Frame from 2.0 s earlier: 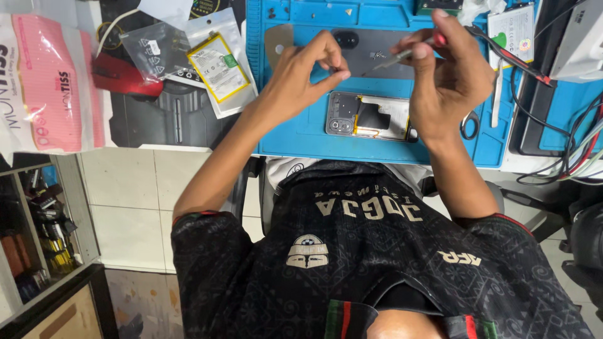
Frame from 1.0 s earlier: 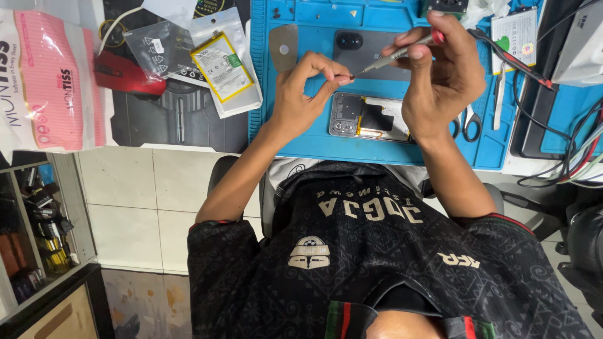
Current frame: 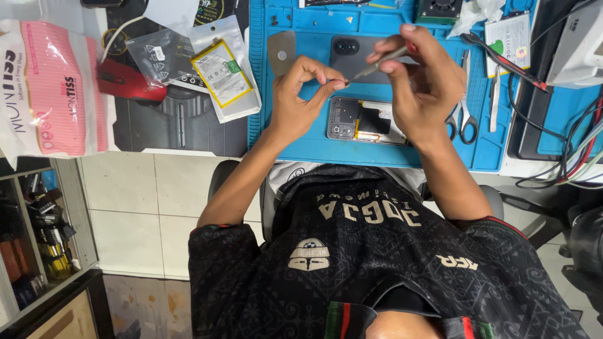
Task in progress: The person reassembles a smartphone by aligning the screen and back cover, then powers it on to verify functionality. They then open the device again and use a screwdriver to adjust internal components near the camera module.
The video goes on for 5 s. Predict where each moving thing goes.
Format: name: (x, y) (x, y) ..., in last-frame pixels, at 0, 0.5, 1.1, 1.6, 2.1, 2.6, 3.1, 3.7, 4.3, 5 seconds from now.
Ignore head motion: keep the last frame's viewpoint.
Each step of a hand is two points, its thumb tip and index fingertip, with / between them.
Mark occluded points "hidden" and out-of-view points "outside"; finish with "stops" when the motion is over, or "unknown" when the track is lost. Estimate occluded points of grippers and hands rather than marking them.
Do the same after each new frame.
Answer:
precision screwdriver with red cap: (386, 58) (351, 80) (337, 91) hidden hidden hidden hidden (410, 81) (442, 59) (407, 67)
left hand: (339, 81)/(321, 80) (332, 102)/(330, 96) (328, 101)/(328, 93) (347, 53)/(348, 46) (376, 71)/(364, 62) (370, 66)/(362, 62) (368, 61)/(362, 55) (363, 59)/(361, 58) (374, 80)/(367, 71) (365, 100)/(359, 82)
right hand: (384, 54)/(403, 23) (352, 81)/(347, 57) (338, 95)/(335, 77) (325, 97)/(326, 82) (330, 98)/(321, 77) (327, 96)/(325, 75) (327, 96)/(322, 74) (415, 77)/(430, 64) (456, 57)/(485, 26) (413, 56)/(430, 25)

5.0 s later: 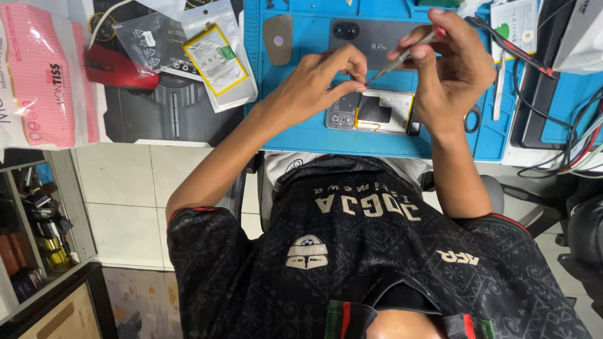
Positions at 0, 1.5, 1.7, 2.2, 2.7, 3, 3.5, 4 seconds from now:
precision screwdriver with red cap: (408, 54) (363, 74) (352, 80) (338, 86) hidden hidden hidden hidden
tiny black screw: (367, 84) (349, 94) hidden hidden hidden hidden hidden hidden
left hand: (364, 89)/(358, 70) (345, 95)/(346, 65) (338, 96)/(334, 70) (336, 99)/(334, 69) (342, 55)/(349, 37) (370, 43)/(370, 36) (372, 45)/(367, 40) (335, 43)/(330, 36)
right hand: (415, 42)/(433, 8) (372, 62)/(366, 45) (361, 70)/(351, 57) (351, 85)/(340, 74) (327, 103)/(329, 78) (321, 98)/(327, 80) (330, 97)/(324, 80) (339, 95)/(334, 79)

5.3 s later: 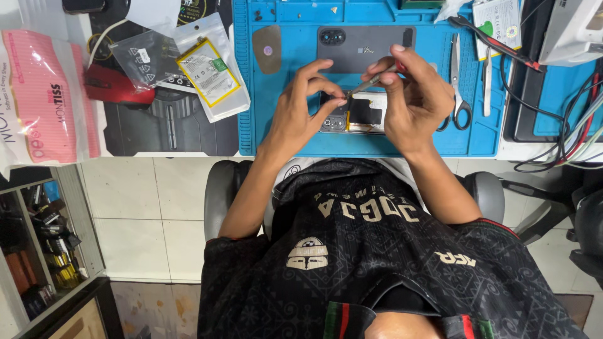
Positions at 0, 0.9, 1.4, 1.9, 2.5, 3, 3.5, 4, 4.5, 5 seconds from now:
precision screwdriver with red cap: (376, 79) (374, 82) (358, 89) (350, 93) hidden hidden hidden hidden hidden hidden
left hand: (344, 102)/(328, 60) (347, 103)/(340, 68) (348, 109)/(342, 73) (343, 110)/(342, 75) (332, 77)/(339, 63) (360, 55)/(360, 48) (353, 49)/(357, 49) (357, 51)/(355, 51) (354, 45)/(358, 43) (338, 76)/(331, 64)
right hand: (383, 70)/(393, 48) (380, 71)/(385, 52) (366, 85)/(354, 69) (359, 91)/(346, 74) (337, 110)/(338, 89) (338, 108)/(334, 90) (320, 124)/(321, 111) (339, 112)/(333, 100) (342, 111)/(337, 97) (355, 107)/(346, 98)

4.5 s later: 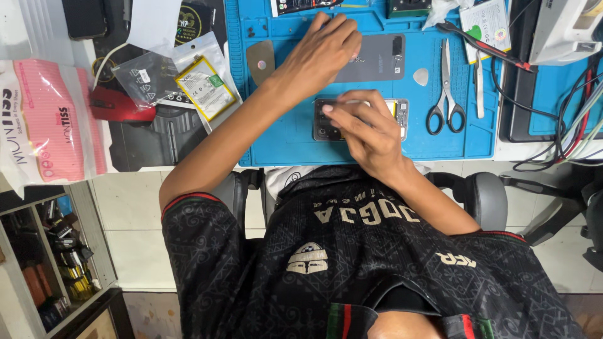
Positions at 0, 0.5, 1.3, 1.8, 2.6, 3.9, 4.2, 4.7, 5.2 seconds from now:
precision screwdriver with red cap: hidden hidden (389, 93) (391, 91) (316, 115) hidden hidden hidden hidden
left hand: (345, 54)/(348, 52) (329, 85)/(322, 74) (341, 104)/(328, 88) (342, 105)/(329, 88) (315, 122)/(309, 110) (315, 129)/(308, 112) (314, 131)/(308, 112) (314, 132)/(307, 115) (325, 65)/(323, 60)
right hand: (334, 119)/(326, 105) (346, 114)/(336, 106) (407, 89)/(419, 69) (407, 87)/(421, 64) (318, 110)/(312, 97) (303, 127)/(295, 110) (306, 129)/(294, 116) (315, 125)/(300, 112) (305, 126)/(296, 113)

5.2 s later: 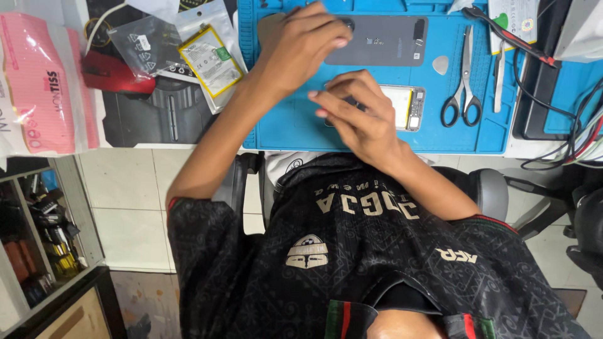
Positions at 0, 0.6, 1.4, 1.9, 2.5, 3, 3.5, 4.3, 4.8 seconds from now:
precision screwdriver with red cap: hidden hidden (431, 72) (416, 76) (374, 104) (356, 111) (351, 115) (356, 113) (354, 123)
tiny black screw: hidden hidden (371, 84) (371, 85) (359, 114) hidden hidden hidden hidden
left hand: (343, 43)/(341, 37) (356, 32)/(361, 28) (367, 88)/(366, 80) (370, 89)/(363, 84) (356, 116)/(357, 106) (335, 132)/(337, 86) (329, 121)/(336, 77) (332, 139)/(346, 81) (331, 139)/(345, 81)
right hand: (319, 108)/(312, 92) (320, 115)/(311, 100) (443, 73)/(485, 37) (424, 72)/(451, 47) (377, 97)/(380, 81) (357, 114)/(354, 97) (350, 122)/(348, 105) (352, 119)/(351, 105) (344, 135)/(349, 115)

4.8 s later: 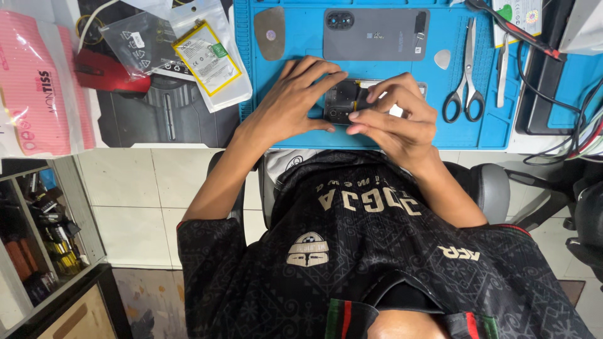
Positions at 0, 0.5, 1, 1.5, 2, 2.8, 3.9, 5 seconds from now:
precision screwdriver with red cap: (354, 121) (351, 115) hidden hidden hidden hidden (447, 81) (405, 81)
tiny black screw: hidden hidden hidden hidden hidden hidden (384, 90) (359, 90)
left hand: (331, 136)/(345, 76) (334, 85)/(348, 61) (373, 38)/(371, 27) (374, 31)/(369, 30) (368, 29)/(362, 25) (372, 35)/(370, 32) (373, 93)/(371, 76) (349, 91)/(344, 82)
right hand: (344, 133)/(349, 113) (346, 122)/(347, 108) (350, 121)/(347, 107) (354, 115)/(352, 100) (359, 115)/(354, 100) (359, 118)/(353, 101) (469, 82)/(513, 53) (405, 77)/(444, 51)

